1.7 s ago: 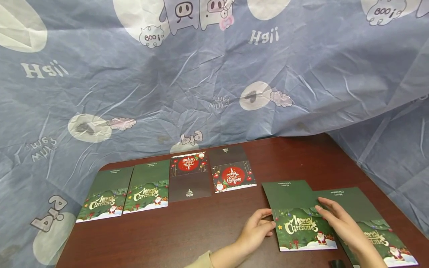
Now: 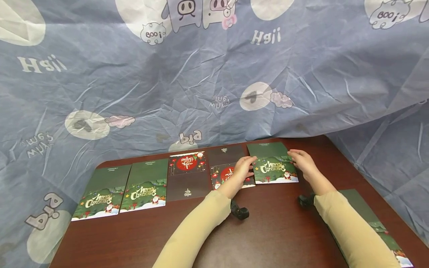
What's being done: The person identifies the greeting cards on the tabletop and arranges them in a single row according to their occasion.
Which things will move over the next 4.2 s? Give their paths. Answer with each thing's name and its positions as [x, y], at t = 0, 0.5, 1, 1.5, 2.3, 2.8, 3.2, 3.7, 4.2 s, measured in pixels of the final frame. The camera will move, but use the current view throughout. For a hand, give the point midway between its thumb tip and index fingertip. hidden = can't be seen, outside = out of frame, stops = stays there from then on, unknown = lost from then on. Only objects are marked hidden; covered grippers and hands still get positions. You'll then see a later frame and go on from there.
green Merry Christmas card: [367, 223] [367, 223] [367, 223] [367, 223] [367, 223] [367, 223] [359, 239] [365, 250] [371, 250]
left hand: [259, 157] [261, 155] [265, 159] [282, 181] [306, 217] [315, 229] [322, 231] [331, 233] [336, 233]
right hand: [295, 150] [295, 148] [301, 152] [311, 161] [346, 192] [372, 205] [390, 218] [385, 220] [384, 219]

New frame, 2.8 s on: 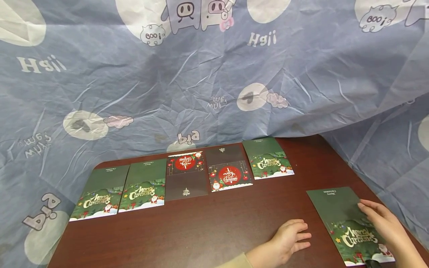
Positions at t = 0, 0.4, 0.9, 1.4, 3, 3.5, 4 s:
green Merry Christmas card: [348, 223] [350, 224] [348, 224] [348, 224] [334, 202] [323, 180] [319, 169]
left hand: [311, 225] [317, 227] [326, 229] [331, 228] [319, 205] [310, 194] [277, 198]
right hand: [365, 201] [382, 213] [378, 215] [376, 215] unknown

